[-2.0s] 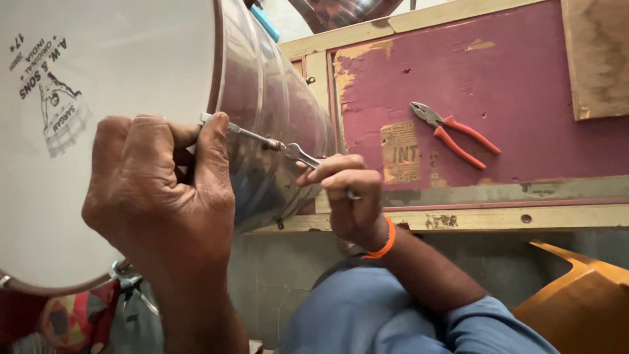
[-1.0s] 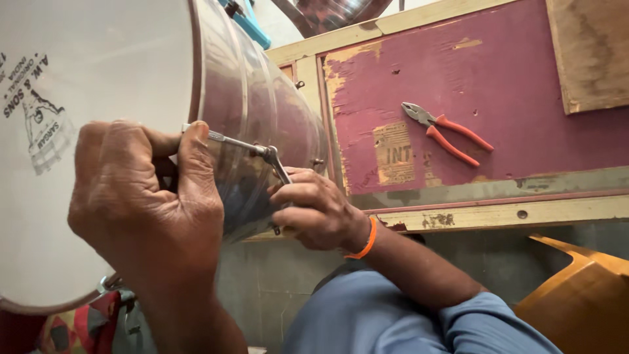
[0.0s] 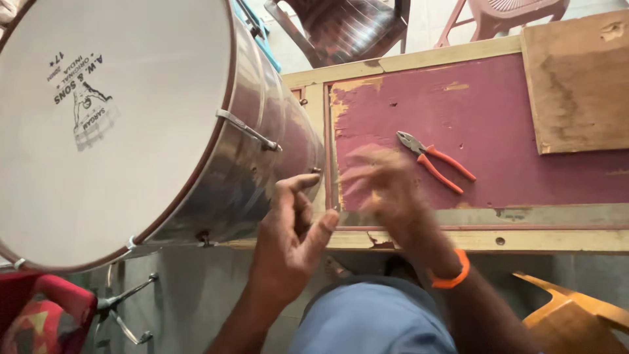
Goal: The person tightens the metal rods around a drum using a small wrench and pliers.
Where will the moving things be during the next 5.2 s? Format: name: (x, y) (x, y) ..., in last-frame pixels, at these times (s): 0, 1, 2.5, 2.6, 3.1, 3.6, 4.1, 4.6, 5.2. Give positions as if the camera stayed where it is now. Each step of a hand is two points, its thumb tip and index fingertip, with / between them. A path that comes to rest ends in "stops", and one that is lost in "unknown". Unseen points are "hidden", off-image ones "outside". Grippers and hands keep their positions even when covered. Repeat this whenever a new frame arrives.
metal drum with white head: (147, 123) (156, 113) (116, 143) (110, 144) (97, 127) (107, 146) (107, 171) (107, 171) (117, 173)
small steel wrench: (300, 211) (203, 164) (229, 172) (227, 173) (215, 157) (217, 161) (273, 273) (347, 177) (297, 157)
red-handled pliers: (432, 159) (406, 113) outside outside (312, 11) (263, 105) (428, 152) stops
left hand: (335, 213)/(313, 177) (220, 147)/(193, 128) (221, 169)/(199, 136) (224, 166)/(198, 135) (215, 147)/(197, 117) (214, 148)/(200, 125) (286, 260)/(278, 222) (352, 185)/(301, 138) (217, 127)/(198, 142)
right hand: (355, 202)/(362, 162) (364, 141)/(365, 128) outside outside (313, 35)/(307, 24) (289, 110)/(289, 96) (428, 176)/(444, 147) (337, 170)/(331, 142) (313, 164)/(317, 161)

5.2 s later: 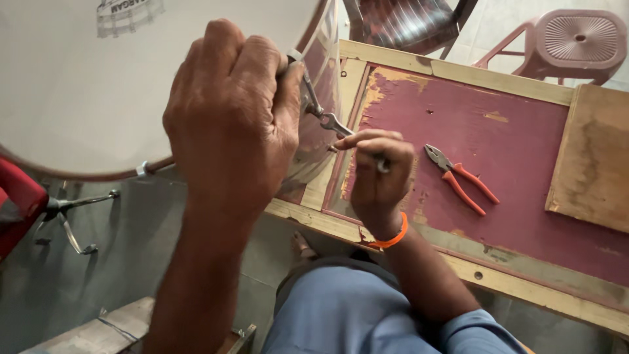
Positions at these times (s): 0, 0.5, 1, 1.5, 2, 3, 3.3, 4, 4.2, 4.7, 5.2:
metal drum with white head: (157, 79) (167, 62) (163, 65) (176, 54) (159, 55) (140, 38) outside outside outside outside outside
small steel wrench: (349, 136) (312, 140) (339, 85) (350, 134) (354, 78) (374, 51) (371, 86) (411, 167) (381, 161) (288, 91) (298, 82)
red-handled pliers: (457, 177) (457, 177) (457, 177) (457, 177) (457, 177) (457, 177) (457, 177) (457, 177) (457, 177) (451, 172) (393, 39)
left hand: (295, 72)/(272, 82) (290, 71)/(271, 77) (292, 66)/(266, 77) (289, 74)/(273, 73) (288, 72)/(276, 73) outside outside (447, 177)/(403, 83) (396, 140)/(412, 101) (327, 83)/(297, 19) (325, 61)/(301, 12)
right hand: (363, 150)/(368, 149) (293, 174)/(282, 170) (376, 48)/(357, 46) (370, 167)/(365, 155) (386, 57)/(378, 46) outside/(341, 16) (403, 35)/(391, 41) (455, 152)/(441, 151) (415, 181)/(420, 146) (451, 194)/(466, 170) (385, 77)/(415, 35)

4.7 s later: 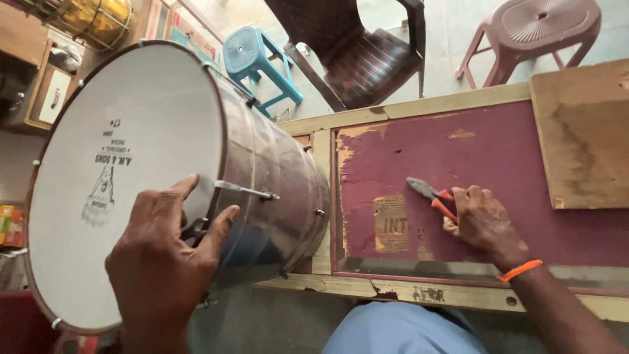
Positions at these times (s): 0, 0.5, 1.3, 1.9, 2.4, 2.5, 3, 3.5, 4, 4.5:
metal drum with white head: (167, 187) (188, 154) (164, 159) (133, 190) (129, 197) (129, 197) (143, 198) (159, 195) (163, 191) (163, 191)
small steel wrench: (195, 232) (213, 213) (220, 217) (202, 224) (344, 223) (367, 223) (326, 202) (292, 205) (322, 216) (356, 229)
red-handled pliers: (439, 199) (310, 126) (286, 125) (359, 140) (476, 215) stops
left hand: (228, 211)/(188, 179) (232, 187)/(204, 160) (229, 190)/(204, 164) (215, 197)/(207, 167) (378, 227)/(346, 164) (394, 211)/(351, 148) (224, 180)/(205, 186) (230, 163)/(206, 187) (341, 258)/(315, 255) (321, 228)/(341, 252)
right hand: (448, 220)/(455, 191) (321, 151)/(326, 116) (297, 141)/(301, 118) (367, 164)/(367, 137) (413, 232)/(423, 202) (379, 233)/(392, 206) (337, 194)/(335, 190) (299, 221)/(300, 220) (338, 277)/(311, 221) (377, 223)/(379, 226)

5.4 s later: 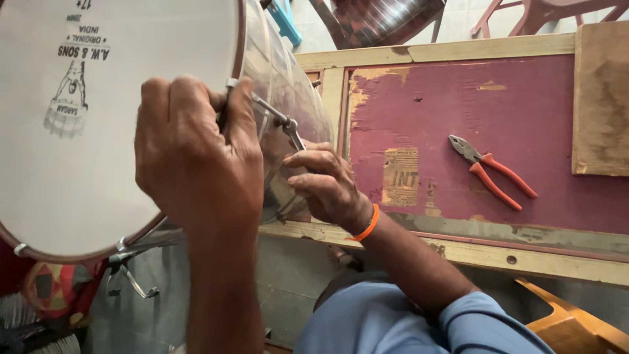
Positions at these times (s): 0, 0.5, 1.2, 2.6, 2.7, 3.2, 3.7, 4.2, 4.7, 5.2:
metal drum with white head: (147, 118) (140, 118) (123, 121) (140, 101) (150, 104) (167, 80) (167, 80) (167, 80) (108, 94) (106, 86)
small steel wrench: (299, 146) (299, 144) (298, 85) (342, 155) (346, 161) (319, 198) (285, 245) (88, 212) (217, 155) (229, 165)
red-handled pliers: (487, 169) (487, 169) (487, 169) (487, 169) (487, 169) (487, 169) (495, 167) (471, 148) (438, 119) (310, 81)
left hand: (250, 86)/(219, 116) (240, 69)/(213, 102) (240, 78)/(215, 105) (246, 164)/(224, 135) (257, 134)/(237, 129) (268, 126)/(247, 131) (264, 252)/(279, 197) (134, 234)/(146, 201) (240, 157)/(210, 140) (233, 168)/(213, 151)
right hand: (296, 180)/(296, 179) (295, 168)/(297, 160) (322, 30)/(304, 40) (324, 177)/(323, 171) (368, 157)/(365, 155) (382, 160)/(376, 165) (478, 179)/(521, 132) (463, 176)/(463, 156) (358, 106)/(367, 96) (329, 104)/(329, 86)

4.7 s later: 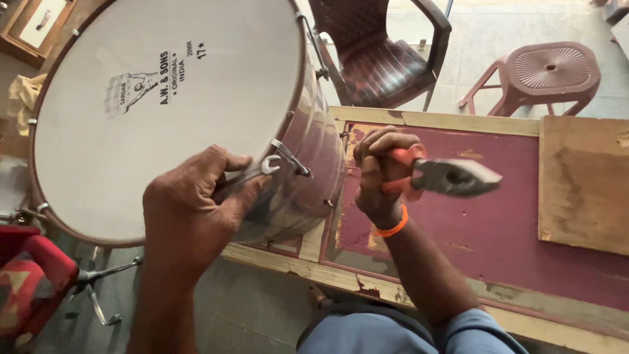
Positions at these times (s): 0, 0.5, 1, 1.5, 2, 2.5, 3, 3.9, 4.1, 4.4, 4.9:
metal drum with white head: (182, 118) (180, 112) (153, 156) (153, 156) (178, 148) (196, 138) (178, 132) (171, 115) (192, 119) (207, 111) (198, 117)
small steel wrench: (246, 175) (253, 184) (141, 163) (413, 227) (336, 181) (325, 169) (352, 136) (349, 174) (349, 183) (365, 189) (333, 192)
red-handled pliers: (423, 175) (321, 131) (473, 236) (489, 253) stops
left hand: (263, 179)/(243, 163) (255, 187)/(244, 171) (169, 175)/(194, 173) (401, 242)/(393, 234) (270, 140)/(244, 148) (265, 146)/(254, 149) (259, 162)/(246, 161) (14, 163)/(19, 169) (172, 172)/(162, 154) (276, 155)/(268, 139) (275, 145)/(258, 159)
right hand: (359, 155)/(367, 148) (335, 151)/(337, 137) (466, 252)/(484, 226) (427, 225)/(420, 217) (350, 186)/(355, 182) (351, 162)/(351, 160) (363, 104)/(355, 99) (301, 160)/(304, 160) (354, 171)/(355, 154) (385, 194)/(383, 191) (348, 208)/(349, 208)

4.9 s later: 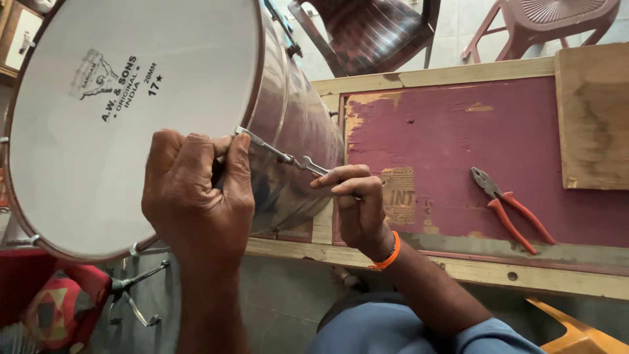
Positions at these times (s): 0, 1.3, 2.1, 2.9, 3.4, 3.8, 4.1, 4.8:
metal drum with white head: (162, 118) (161, 124) (159, 112) (176, 126) (158, 131) (158, 131) (182, 130) (187, 123)
small steel wrench: (324, 174) (303, 181) hidden hidden (331, 253) (95, 330) (92, 275) (120, 275)
red-handled pliers: (506, 206) (506, 206) (506, 206) (506, 206) (506, 206) (487, 186) (442, 183) (322, 275)
left hand: (246, 136)/(229, 155) (243, 148)/(227, 149) (236, 150)/(224, 152) (226, 207)/(205, 201) (320, 257)/(331, 238) outside/(98, 307) (145, 281)/(104, 248) (166, 271)/(117, 275)
right hand: (343, 188)/(343, 188) (310, 208)/(311, 212) (295, 159)/(298, 141) (301, 215)/(297, 220) (368, 221)/(376, 192) (480, 201)/(499, 181) (435, 209)/(431, 175) (281, 262)/(278, 243)

